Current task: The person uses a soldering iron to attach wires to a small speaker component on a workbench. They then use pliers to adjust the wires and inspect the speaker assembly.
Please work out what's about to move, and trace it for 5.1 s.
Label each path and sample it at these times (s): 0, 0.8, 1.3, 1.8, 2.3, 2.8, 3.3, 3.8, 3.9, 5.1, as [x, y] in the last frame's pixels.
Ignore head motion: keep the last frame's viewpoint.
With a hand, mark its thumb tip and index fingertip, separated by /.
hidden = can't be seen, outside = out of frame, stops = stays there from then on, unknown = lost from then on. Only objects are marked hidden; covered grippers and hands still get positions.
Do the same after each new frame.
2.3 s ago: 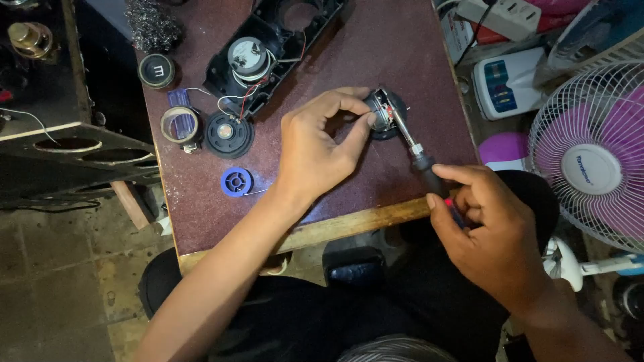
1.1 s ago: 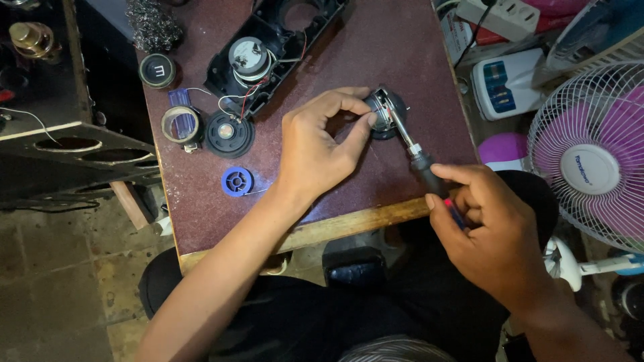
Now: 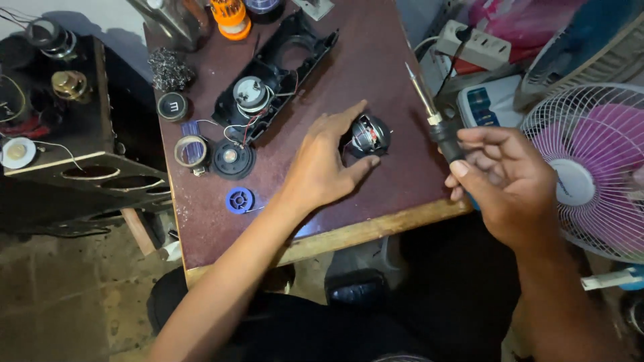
soldering iron: [440, 129] [450, 155] [450, 164] [443, 165] [448, 167] [452, 174] [466, 168] [453, 162] [453, 162] [440, 156]
small round black speaker with red leads: [368, 136] [374, 149] [370, 145] [370, 145] [370, 145] [373, 149] [374, 144] stops
thin silver solder wire: [258, 209] [258, 209] [271, 202] [271, 201] [267, 204] [284, 195] [301, 187] stops
left hand: [374, 161]/[364, 103] [361, 162]/[354, 164] [373, 162]/[369, 171] [372, 160]/[368, 169] [363, 141]/[360, 142] [379, 135]/[377, 130] [384, 171]/[389, 160] [384, 174]/[389, 159] stops
right hand: [454, 165]/[462, 137] [459, 173]/[467, 148] [465, 178]/[466, 159] [458, 178]/[460, 162] [458, 184]/[464, 162] [463, 189]/[471, 169] [476, 183]/[484, 160] [468, 180]/[475, 157] [467, 178]/[475, 157] [458, 173]/[456, 147]

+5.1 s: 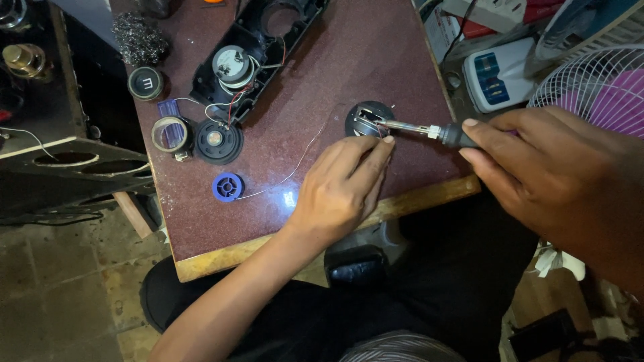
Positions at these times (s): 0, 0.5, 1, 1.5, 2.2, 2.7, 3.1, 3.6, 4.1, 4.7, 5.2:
soldering iron: [450, 135] [448, 133] [466, 128] [474, 146] [476, 88] [450, 105] [454, 108] [452, 117] [445, 138] [449, 143] [443, 148]
thin silver solder wire: [293, 172] [293, 172] [293, 172] [293, 172] [293, 172] [293, 172] [293, 172] hidden hidden [331, 122] [341, 119]
left hand: [381, 157]/[390, 139] [381, 158]/[389, 140] [368, 141]/[374, 130] [360, 129]/[363, 124] [361, 142]/[359, 120] [364, 143]/[348, 141] [364, 146]/[352, 143] [317, 134]/[308, 126] [328, 108]/[328, 111] [350, 116]/[350, 117] [356, 112]/[354, 116]
right hand: [470, 154]/[469, 124] [468, 151]/[467, 126] [480, 143]/[491, 119] [484, 162]/[497, 137] [493, 105]/[498, 83] [470, 117]/[443, 111] [474, 119]/[444, 114] [472, 133]/[469, 109] [459, 152]/[459, 128] [459, 157]/[465, 136] [451, 155]/[461, 141]

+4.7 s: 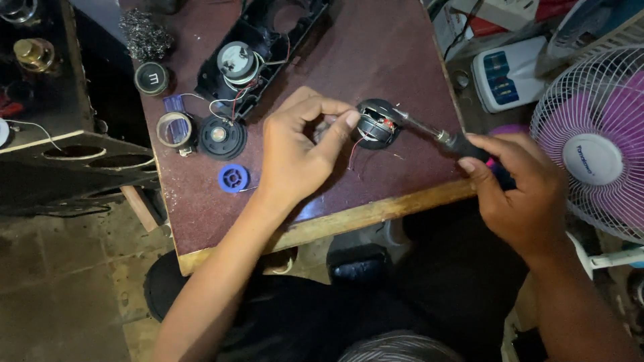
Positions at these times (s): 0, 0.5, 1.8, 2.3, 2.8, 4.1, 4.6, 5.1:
soldering iron: [455, 144] [449, 148] [468, 100] [464, 99] [463, 99] [504, 98] [506, 99] [471, 103]
thin silver solder wire: [334, 121] [344, 118] [347, 110] [346, 112] [346, 113] [361, 99] [360, 106] [361, 110]
left hand: [354, 115]/[354, 116] [360, 111]/[358, 115] [368, 110]/[366, 108] [365, 113]/[364, 109] [366, 114]/[363, 113] [369, 99]/[373, 107] [374, 109]/[377, 113] [371, 115]/[376, 113]
right hand: [465, 158]/[471, 137] [456, 156]/[467, 142] [499, 85]/[484, 80] [493, 86]/[479, 81] [485, 84]/[476, 83] [521, 93]/[525, 76] [525, 91]/[530, 80] [491, 100]/[487, 82]

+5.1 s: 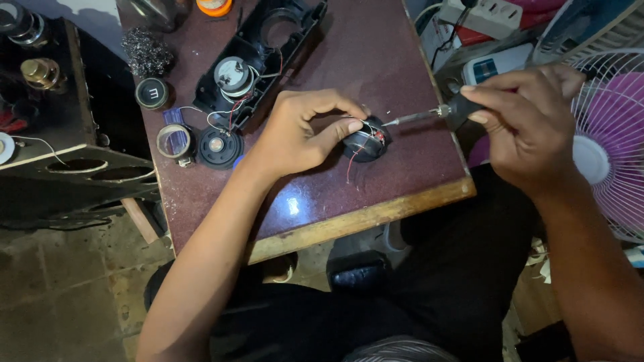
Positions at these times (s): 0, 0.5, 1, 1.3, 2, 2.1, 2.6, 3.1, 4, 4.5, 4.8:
soldering iron: [455, 109] [462, 108] [452, 107] [449, 75] outside [511, 10] [455, 63] [418, 46] [387, 55] stops
thin silver solder wire: [349, 118] [346, 119] [351, 122] [344, 118] [333, 115] [332, 115] [337, 118] [347, 122] stops
left hand: [360, 122]/[365, 120] [357, 121]/[357, 121] [362, 123]/[362, 124] [354, 118]/[356, 117] [339, 114]/[339, 116] [339, 115]/[337, 118] [343, 118]/[342, 122] [358, 122]/[357, 127] [353, 120]/[355, 128] stops
right hand: [474, 105]/[469, 89] [483, 108]/[478, 90] [468, 103]/[460, 95] [478, 61]/[459, 58] [510, 15]/outside [500, 28]/outside [468, 55]/[495, 47] [428, 17]/[424, 17] [384, 18]/[374, 16] stops

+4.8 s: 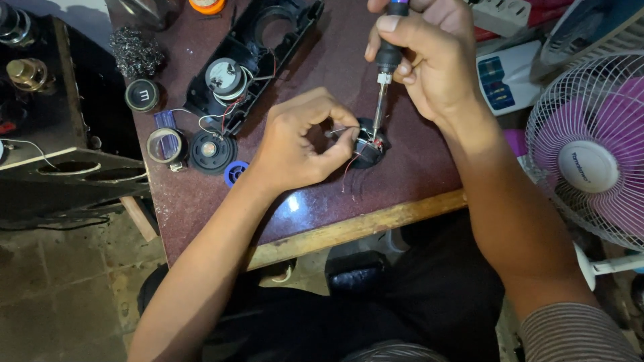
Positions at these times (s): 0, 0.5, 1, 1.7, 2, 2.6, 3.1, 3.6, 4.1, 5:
right hand: [384, 23]/[376, 13] [379, 26]/[376, 12] [381, 26]/[377, 16] [385, 28]/[382, 12] [383, 28]/[378, 15] [389, 20]/[388, 46] [383, 24]/[380, 15] [381, 24]/[378, 13] [387, 23]/[394, 48] [381, 27]/outside

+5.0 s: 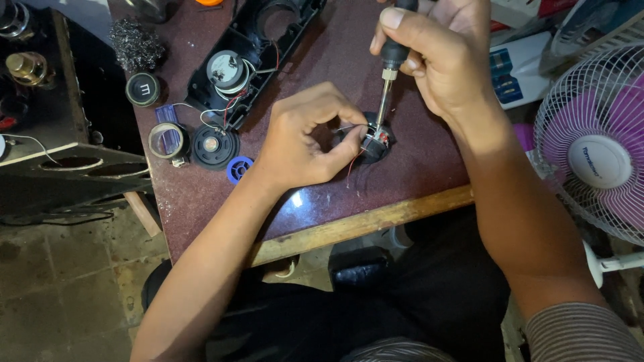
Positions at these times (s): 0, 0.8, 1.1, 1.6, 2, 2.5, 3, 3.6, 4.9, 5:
soldering iron: [393, 56] [395, 56] [394, 57] [403, 50] [406, 48] [422, 50] [417, 53] [406, 58] [397, 60] [396, 60]
thin silver solder wire: [349, 126] [351, 127] [350, 128] [351, 128] [362, 122] [367, 126] [367, 130] stops
left hand: [364, 125]/[363, 133] [367, 126]/[366, 132] [366, 127]/[365, 134] [365, 129]/[366, 133] [356, 121]/[361, 113] [363, 129]/[362, 124] [363, 133]/[362, 129] stops
right hand: [388, 16]/outside [388, 16]/[395, 12] [386, 17]/[389, 2] [400, 6]/[397, 33] [406, 5]/[410, 31] outside/[431, 8] [425, 6]/[426, 26] [411, 13]/[413, 18] [396, 13]/[398, 9] [394, 14]/[401, 20]

